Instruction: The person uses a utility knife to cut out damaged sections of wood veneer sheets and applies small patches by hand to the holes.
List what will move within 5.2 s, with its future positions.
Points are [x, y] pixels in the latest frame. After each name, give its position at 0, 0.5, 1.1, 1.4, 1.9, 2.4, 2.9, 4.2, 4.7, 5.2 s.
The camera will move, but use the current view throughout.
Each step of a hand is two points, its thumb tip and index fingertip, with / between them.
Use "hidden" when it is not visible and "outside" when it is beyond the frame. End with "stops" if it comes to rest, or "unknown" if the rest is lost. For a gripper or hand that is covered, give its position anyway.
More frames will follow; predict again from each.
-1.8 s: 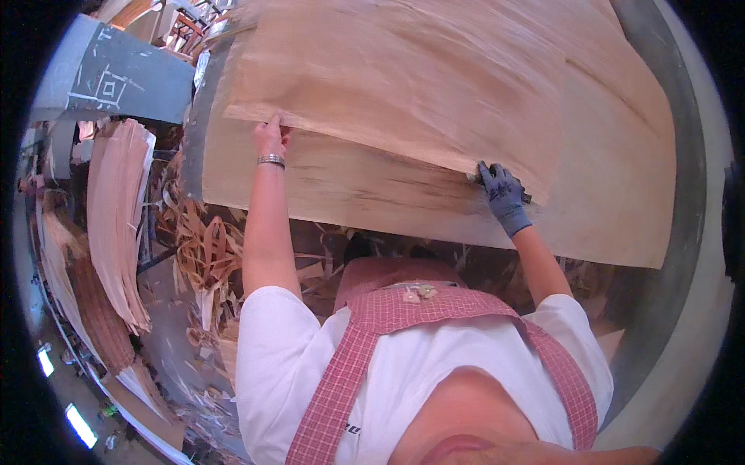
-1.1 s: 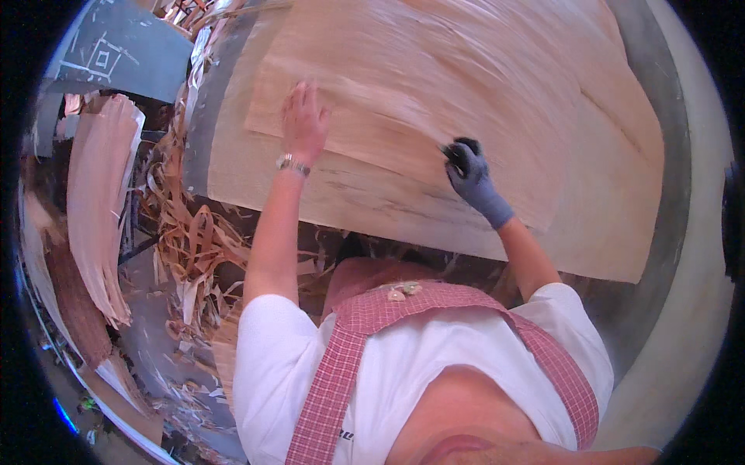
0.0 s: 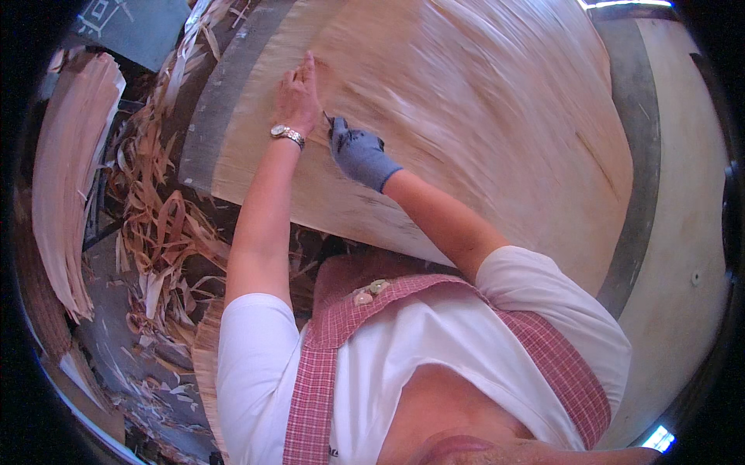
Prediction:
utility knife: [331, 122] [444, 182] [330, 63] [413, 93] [467, 201] [495, 201] [534, 122] [543, 220] [538, 219] [537, 219]
pinkish veneer offcut sheet: [442, 134] [442, 134] [442, 134] [442, 134] [442, 134] [472, 128] [470, 97] [544, 174] [533, 189] [538, 197]
left hand: [316, 87]/[308, 52] [339, 90]/[307, 54] [343, 92]/[317, 35] [336, 88]/[319, 42] [409, 123]/[411, 99] [401, 120]/[400, 96] [408, 143]/[405, 93] [521, 198]/[513, 185] [493, 210]/[477, 199] [509, 233]/[510, 217]
right hand: [337, 139]/[342, 130] [457, 188]/[455, 181] [338, 70]/[336, 65] [419, 99]/[418, 94] [472, 209]/[474, 197] [494, 215]/[500, 206] [538, 132]/[542, 128] [545, 228]/[547, 222] [528, 231]/[540, 213] [530, 229]/[536, 219]

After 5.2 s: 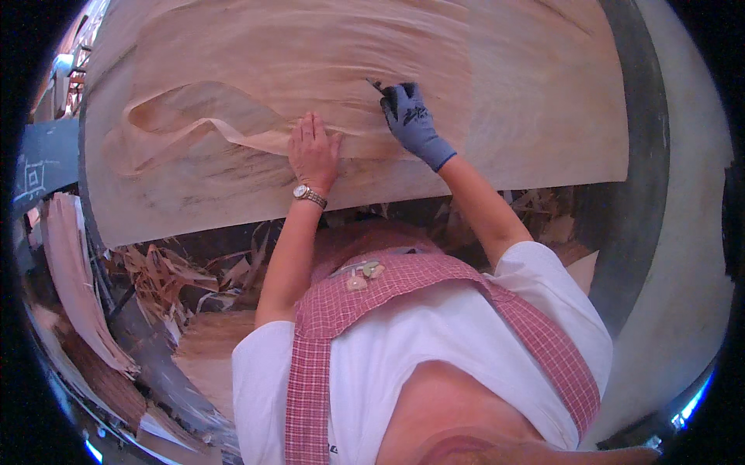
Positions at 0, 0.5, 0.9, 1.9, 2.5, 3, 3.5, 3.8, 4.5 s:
utility knife: [381, 90] [335, 140] [436, 136] [452, 154] [412, 55] outside outside outside hidden
pinkish veneer offcut sheet: [309, 64] [309, 64] [309, 64] [309, 64] [314, 36] outside [509, 253] [401, 269] [81, 338]
small oval veneer patch: hidden hidden hidden hidden [391, 135] [368, 130] [369, 127] [369, 127] hidden
left hand: [335, 134]/[317, 115] [317, 128]/[297, 113] [335, 129]/[294, 111] [333, 131]/[310, 101] [356, 131]/[337, 85] [355, 129]/[362, 112] [313, 144]/[324, 125] [101, 116]/[85, 110] unknown
right hand: [376, 109]/[382, 91] [346, 156]/[345, 139] [446, 138]/[441, 135] [451, 163]/[451, 147] [419, 55]/[417, 51] outside [445, 308]/[458, 315] [390, 290]/[404, 294] unknown

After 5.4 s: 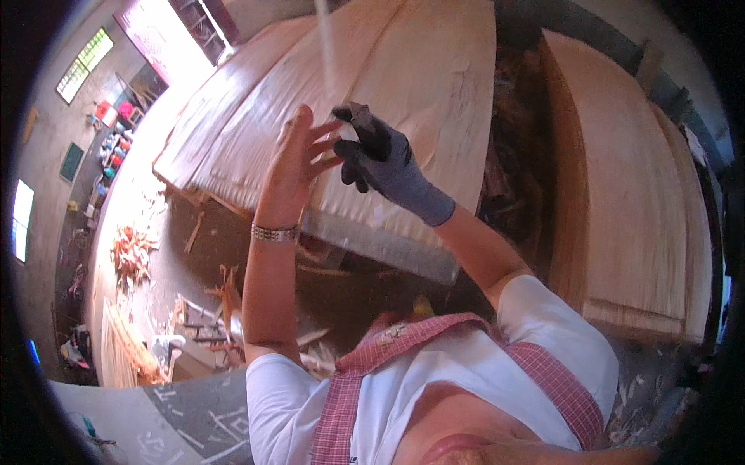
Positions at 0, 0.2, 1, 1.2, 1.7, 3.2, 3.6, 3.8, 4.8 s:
utility knife: [367, 124] [334, 179] [324, 258] [323, 254] hidden [306, 267] hidden hidden [394, 224]
white tape strip: [331, 99] [346, 218] hidden hidden hidden [272, 227] [275, 228] [263, 229] [369, 253]
left hand: [305, 107]/[327, 111] [310, 186]/[314, 198] [282, 224]/[279, 219] [282, 230]/[280, 225] [260, 228]/[259, 227] [254, 220]/[252, 219] [253, 219]/[253, 217] [227, 224]/[226, 221] [344, 195]/[342, 196]
right hand: [341, 142]/[336, 124] [318, 206]/[313, 172] [309, 262]/[315, 260] [308, 247]/[312, 246] [302, 241]/[310, 240] [307, 268]/[311, 264] [306, 249]/[318, 246] [306, 243]/[317, 238] [389, 233]/[386, 233]

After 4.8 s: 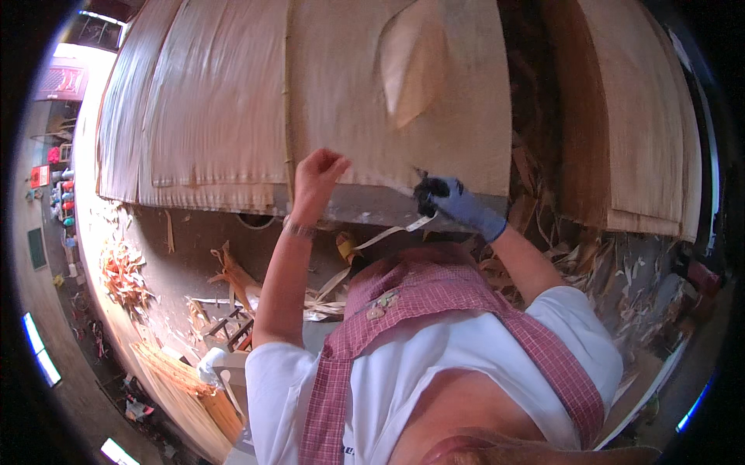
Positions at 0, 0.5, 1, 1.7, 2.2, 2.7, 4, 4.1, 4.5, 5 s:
utility knife: [423, 181] [539, 140] [579, 98] outside [463, 13] outside [407, 66] [437, 67] [437, 37] outside
white tape strip: [402, 228] [521, 151] [570, 108] outside [460, 20] outside [419, 84] [445, 84] [446, 52] outside
right hand: [420, 196]/[414, 194] [535, 156]/[529, 155] [582, 110]/[576, 106] outside/[472, 0] [467, 18]/[466, 24] outside [423, 75]/[428, 80] [447, 78]/[451, 84] [450, 49]/[455, 53] outside

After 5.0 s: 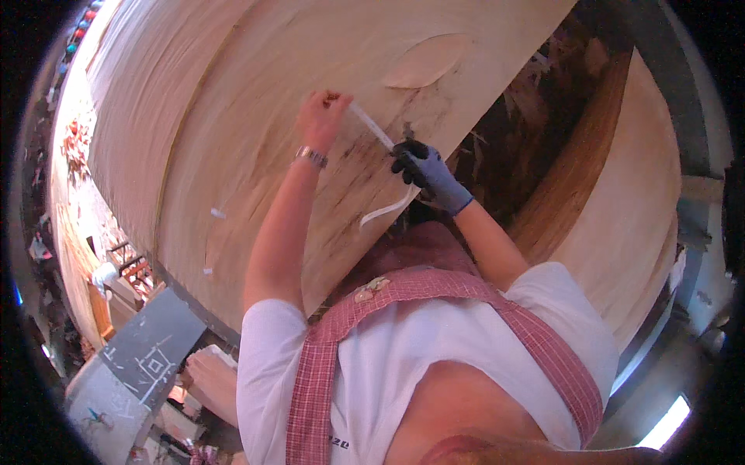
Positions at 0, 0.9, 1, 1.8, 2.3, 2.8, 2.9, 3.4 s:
utility knife: [410, 137] [486, 59] [486, 61] [467, 84] [452, 40] [446, 82] [443, 87] [468, 127]
white tape strip: [382, 137] [467, 58] [468, 60] [481, 134] [433, 46] [445, 102] [447, 113] [442, 134]
left hand: [348, 101]/[337, 102] [430, 82]/[437, 60] [460, 69]/[468, 49] [440, 105]/[446, 83] [434, 53]/[437, 36] [424, 71]/[428, 51] [437, 100]/[439, 76] [421, 133]/[421, 107]
right hand: [399, 150]/[393, 153] [475, 65]/[470, 65] [475, 71]/[473, 68] [465, 96]/[469, 87] [443, 48]/[441, 53] [447, 89]/[450, 90] [445, 98]/[453, 93] [460, 146]/[455, 136]

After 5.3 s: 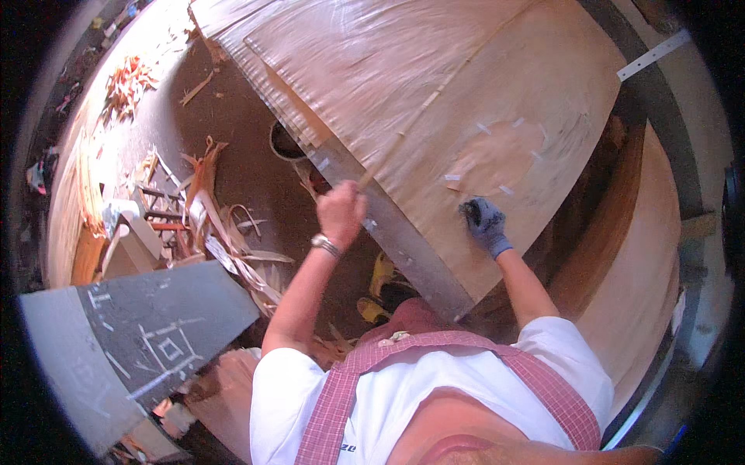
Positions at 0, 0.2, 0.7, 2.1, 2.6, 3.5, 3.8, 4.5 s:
utility knife: [467, 209] [452, 204] [434, 217] [454, 234] [575, 379] [600, 434] [596, 437] [588, 430]
large veneer sheet with dark blemishes: [448, 76] [448, 76] [421, 53] [517, 108] [590, 214] [622, 320] [617, 337] [609, 333]
thin bamboo stick: [436, 95] [475, 97] [432, 25] hidden hidden hidden hidden hidden
left hand: [362, 196]/[355, 192] [411, 219]/[404, 204] [271, 42]/[257, 32] [544, 246]/[548, 229] [500, 330]/[487, 330] [558, 328]/[557, 330] [573, 362]/[572, 357] [552, 361]/[547, 357]
right hand: [469, 213]/[471, 205] [450, 203]/[433, 198] [425, 208]/[418, 207] [476, 217]/[469, 219] [574, 373]/[565, 373] [600, 432]/[600, 428] [596, 435]/[595, 432] [589, 428]/[589, 426]

